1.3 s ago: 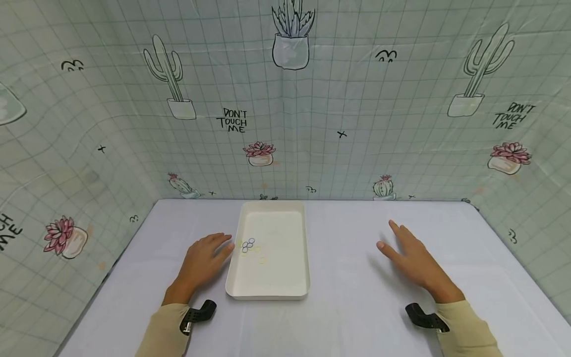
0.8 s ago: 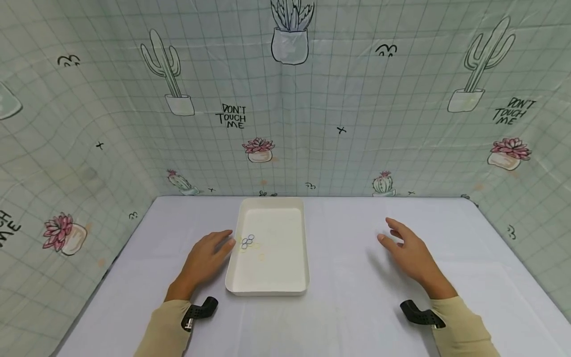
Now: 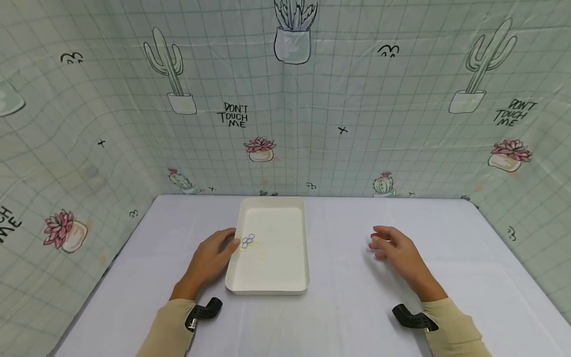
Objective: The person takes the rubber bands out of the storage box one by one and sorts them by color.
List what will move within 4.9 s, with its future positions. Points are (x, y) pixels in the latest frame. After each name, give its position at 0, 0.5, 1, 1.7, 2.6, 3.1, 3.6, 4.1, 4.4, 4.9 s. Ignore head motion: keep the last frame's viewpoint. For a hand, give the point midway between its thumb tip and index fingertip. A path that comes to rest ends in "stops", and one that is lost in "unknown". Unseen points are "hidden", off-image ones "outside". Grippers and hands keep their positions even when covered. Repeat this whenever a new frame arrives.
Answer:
left hand: (241, 233) (243, 235) (245, 237) (248, 243) stops
right hand: (374, 231) (365, 237) (360, 240) (359, 245) (323, 226) (309, 224) (296, 227) (282, 220) (275, 222) (269, 225)

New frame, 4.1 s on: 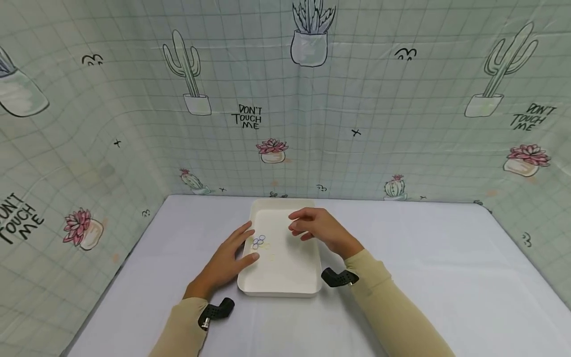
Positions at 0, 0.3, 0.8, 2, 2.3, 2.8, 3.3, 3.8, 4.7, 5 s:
right hand: (293, 221) (286, 223) (280, 226) (274, 235) (274, 241) (275, 248) (277, 251) stops

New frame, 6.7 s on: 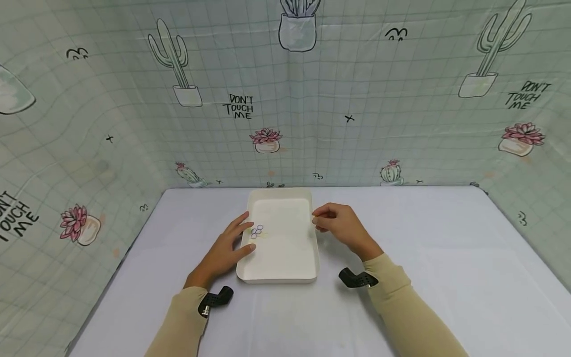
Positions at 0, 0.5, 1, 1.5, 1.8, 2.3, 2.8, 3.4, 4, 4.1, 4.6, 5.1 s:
yellow rubber band: (313, 218) (324, 218) (332, 218) (341, 220) (338, 222) (338, 221) (339, 222) stops
right hand: (315, 217) (326, 215) (334, 215) (342, 220) (340, 221) (340, 221) (343, 219) (352, 215) (332, 214) (328, 214) (311, 207) (291, 207)

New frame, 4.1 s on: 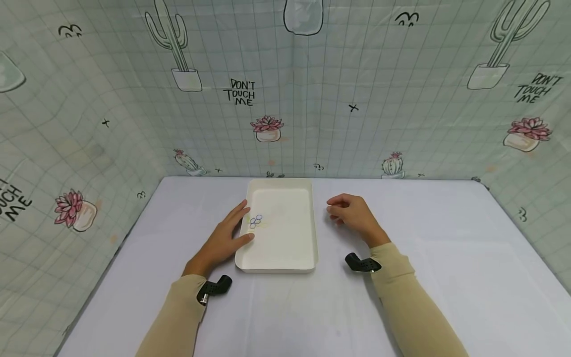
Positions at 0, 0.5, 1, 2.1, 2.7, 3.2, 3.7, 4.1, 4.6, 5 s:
yellow rubber band: (263, 226) (263, 226) (263, 226) (263, 226) (263, 226) (263, 226) (267, 223) (269, 215) (276, 207) (290, 202)
right hand: (329, 206) (312, 199) (291, 198) (270, 212) (270, 217) (268, 224) (270, 219) (273, 212) (279, 204) (292, 199)

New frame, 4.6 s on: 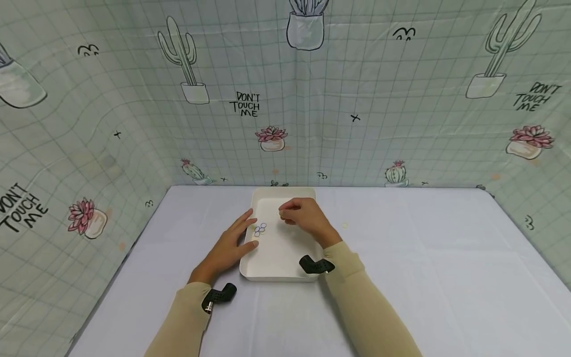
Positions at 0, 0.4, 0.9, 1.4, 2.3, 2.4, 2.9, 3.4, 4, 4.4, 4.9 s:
yellow rubber band: (280, 214) (294, 209) (310, 209) (321, 213) (349, 214) (350, 217) (357, 219) stops
right hand: (283, 212) (296, 206) (312, 206) (323, 208) (352, 207) (353, 209) (358, 212) (357, 216) (361, 220) (359, 221) (356, 219)

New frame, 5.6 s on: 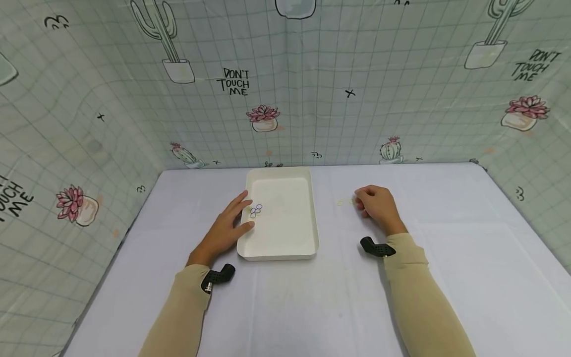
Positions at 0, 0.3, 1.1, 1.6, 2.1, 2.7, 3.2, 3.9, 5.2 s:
right hand: (357, 193) (356, 193) (349, 193) (329, 188) (307, 185) (287, 185) (277, 190) (258, 206) (253, 210)

